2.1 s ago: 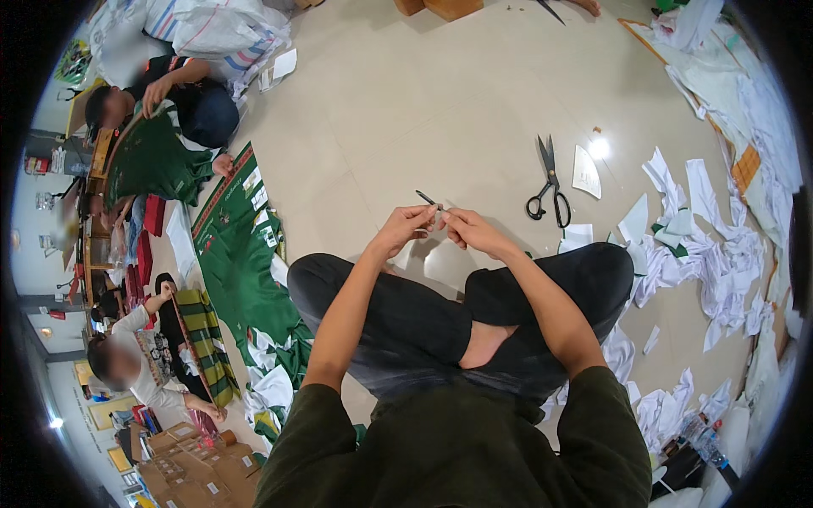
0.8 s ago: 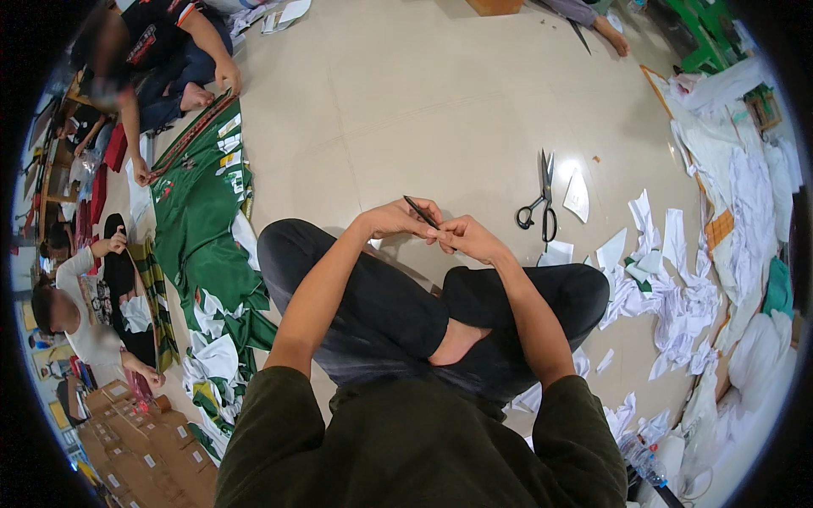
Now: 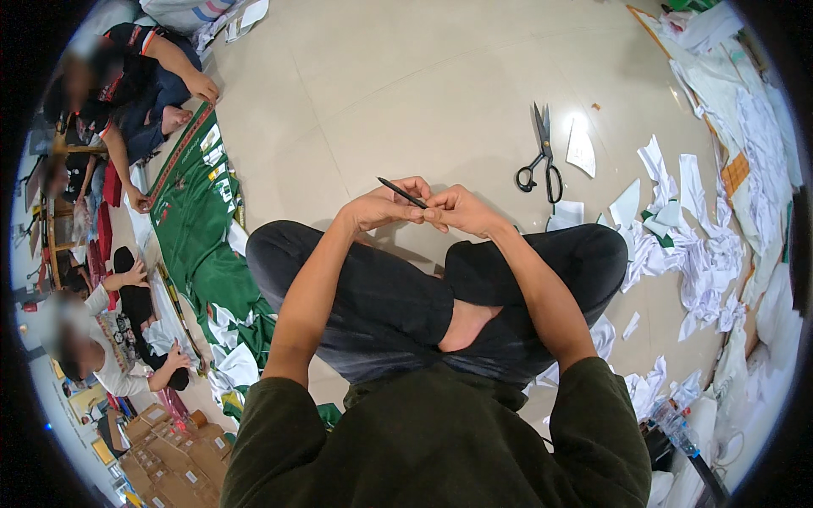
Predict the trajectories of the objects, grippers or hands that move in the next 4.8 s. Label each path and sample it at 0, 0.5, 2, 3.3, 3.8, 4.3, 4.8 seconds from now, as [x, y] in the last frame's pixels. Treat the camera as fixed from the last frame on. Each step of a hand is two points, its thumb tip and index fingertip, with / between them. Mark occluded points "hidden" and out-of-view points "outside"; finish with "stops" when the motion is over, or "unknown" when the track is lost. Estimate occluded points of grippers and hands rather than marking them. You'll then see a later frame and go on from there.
black pen: [404, 193] [402, 198] [444, 180] [453, 213] stops
large black scissors: [545, 152] [545, 152] [545, 152] [552, 149] [499, 158] stops
left hand: [424, 217]/[427, 202] [421, 217]/[427, 202] [427, 178]/[400, 156] [415, 165]/[380, 143] [392, 146]/[372, 141] [300, 382]/[291, 388] [307, 376]/[299, 381]
right hand: [422, 215]/[427, 228] [419, 217]/[428, 228] [472, 184]/[477, 184] [549, 165]/[557, 155] [365, 101]/[368, 80] [218, 329]/[204, 326] [210, 340]/[195, 337]

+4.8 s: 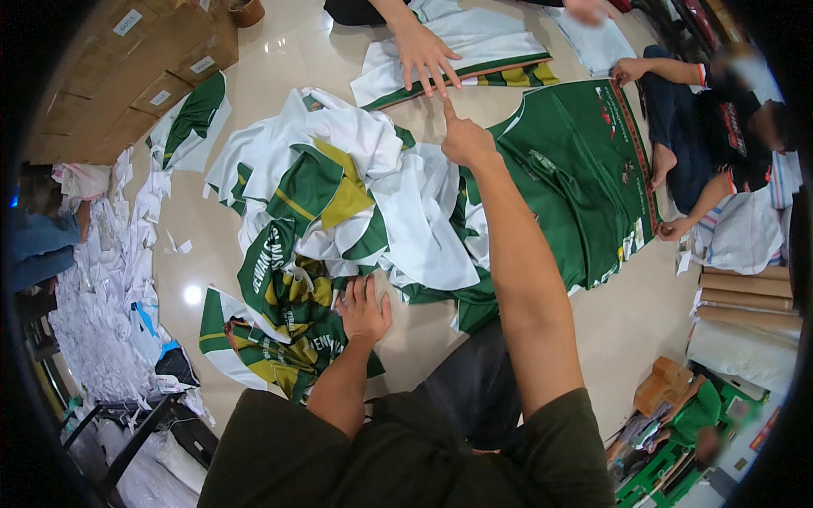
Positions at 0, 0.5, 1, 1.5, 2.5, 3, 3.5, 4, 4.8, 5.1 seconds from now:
large black scissors: [552, 445] [552, 445] [552, 445] [552, 445] [552, 445] [552, 445] [552, 445] [553, 451] [554, 437] [574, 441]
left hand: [387, 297]/[371, 276] [389, 299]/[372, 276] [384, 291]/[368, 267] [384, 278]/[370, 254] [377, 281]/[362, 260] [437, 314]/[415, 278] [415, 301]/[393, 267] [382, 277]/[368, 240] [583, 383]/[600, 378] [566, 378]/[573, 373]
right hand: [453, 144]/[452, 99] [458, 153]/[455, 114] [540, 338]/[542, 328] [536, 356]/[527, 347] [539, 395]/[543, 389] [545, 363]/[543, 368] [521, 383]/[520, 373] [538, 435]/[536, 433] [554, 431]/[547, 430] [565, 433]/[557, 432]

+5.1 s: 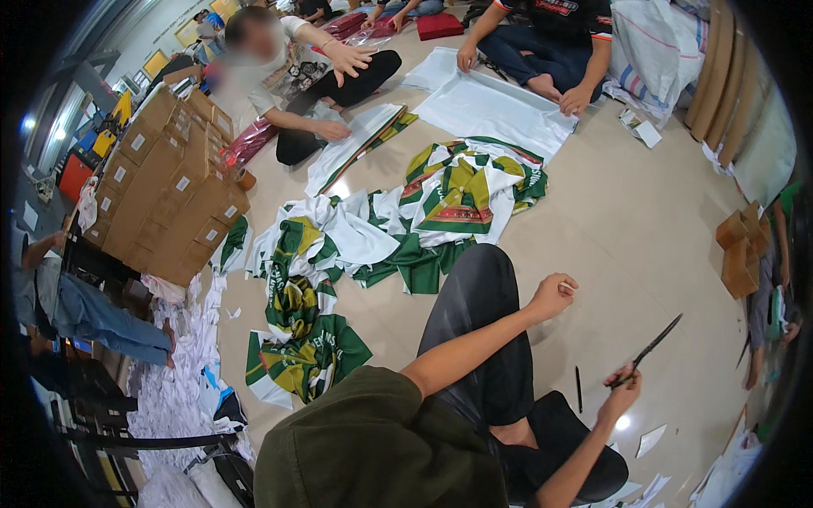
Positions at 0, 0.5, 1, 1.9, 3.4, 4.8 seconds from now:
large black scissors: [639, 358] [566, 343] [568, 342] [567, 342] [576, 340] [585, 374]
left hand: [570, 298]/[574, 288] [580, 286]/[576, 286] [569, 267]/[572, 273] [572, 273]/[575, 277] [553, 249]/[565, 264] [496, 333]/[558, 335]
right hand: [631, 363]/[623, 370] [552, 355]/[554, 373] [549, 353]/[554, 374] [550, 354]/[552, 370] [541, 350]/[549, 371] [528, 382]/[552, 396]

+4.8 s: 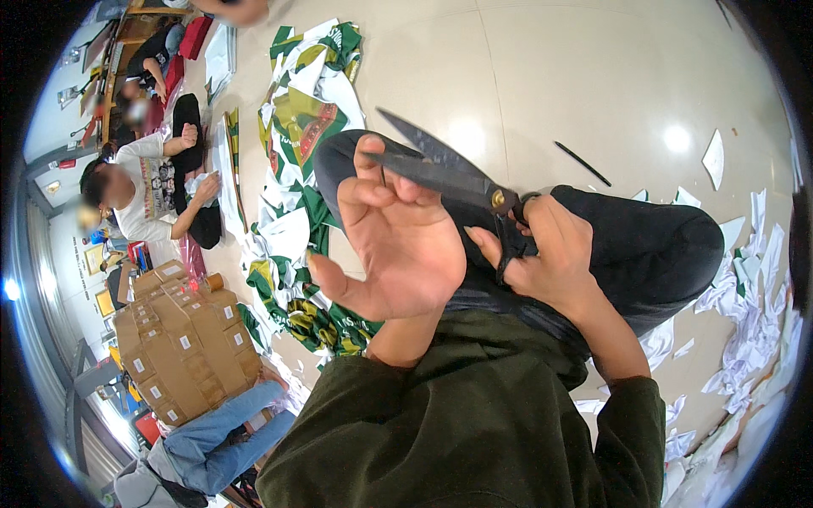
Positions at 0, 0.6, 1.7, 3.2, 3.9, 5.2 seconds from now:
large black scissors: [489, 194] [496, 214] [545, 187] [555, 197] [553, 142] [552, 148]
left hand: [300, 270]/[371, 194] [310, 327]/[390, 256] [439, 203]/[389, 180] [458, 207]/[410, 183] [234, 217]/[222, 227] [219, 201]/[227, 208]
right hand: [479, 233]/[524, 226] [497, 239]/[542, 241] [522, 241]/[566, 234] [534, 240]/[572, 229] [553, 171]/[581, 181] [550, 177]/[577, 186]

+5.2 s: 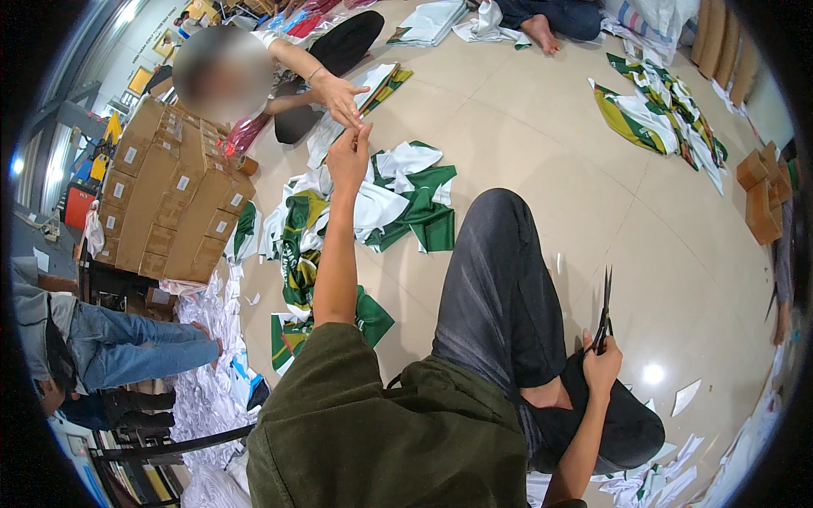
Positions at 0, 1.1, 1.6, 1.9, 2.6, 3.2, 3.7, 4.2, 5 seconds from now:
large black scissors: [603, 317] [602, 317] [601, 317] [597, 316] [601, 308] [607, 331] [603, 333] [590, 336] [589, 334]
left hand: [369, 129]/[363, 139] [366, 115]/[363, 123] [369, 136]/[372, 140] [496, 177]/[506, 170] [630, 281]/[644, 251] [623, 287]/[630, 236] [616, 323]/[646, 288] [606, 333]/[636, 295] [609, 341]/[631, 299]
right hand: [588, 334]/[597, 352] [586, 334]/[595, 350] [584, 334]/[594, 349] [582, 335]/[593, 349] [585, 325]/[592, 339] [586, 341]/[602, 352] [599, 353]/[616, 356] [590, 351]/[610, 360] [587, 348]/[602, 362]

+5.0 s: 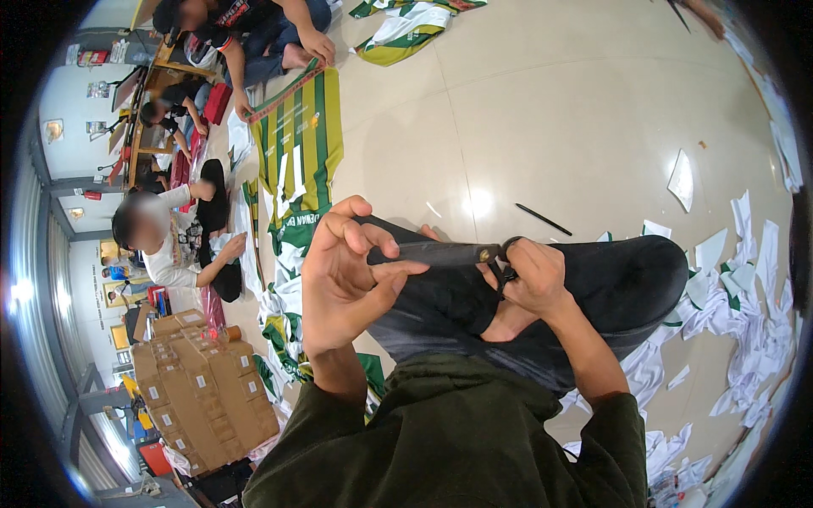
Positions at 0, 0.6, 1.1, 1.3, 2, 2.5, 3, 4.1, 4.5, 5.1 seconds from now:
large black scissors: [474, 254] [480, 263] [485, 258] [485, 255] [485, 244] [493, 234] [478, 243] [497, 230] [465, 250] [463, 253]
left hand: [404, 283]/[364, 243] [416, 288]/[371, 267] [444, 281]/[401, 267] [450, 283]/[404, 266] [455, 275]/[413, 264] [433, 259]/[396, 239] [431, 261]/[400, 241] [374, 248]/[367, 223] [263, 235]/[345, 173] [264, 235]/[349, 170]

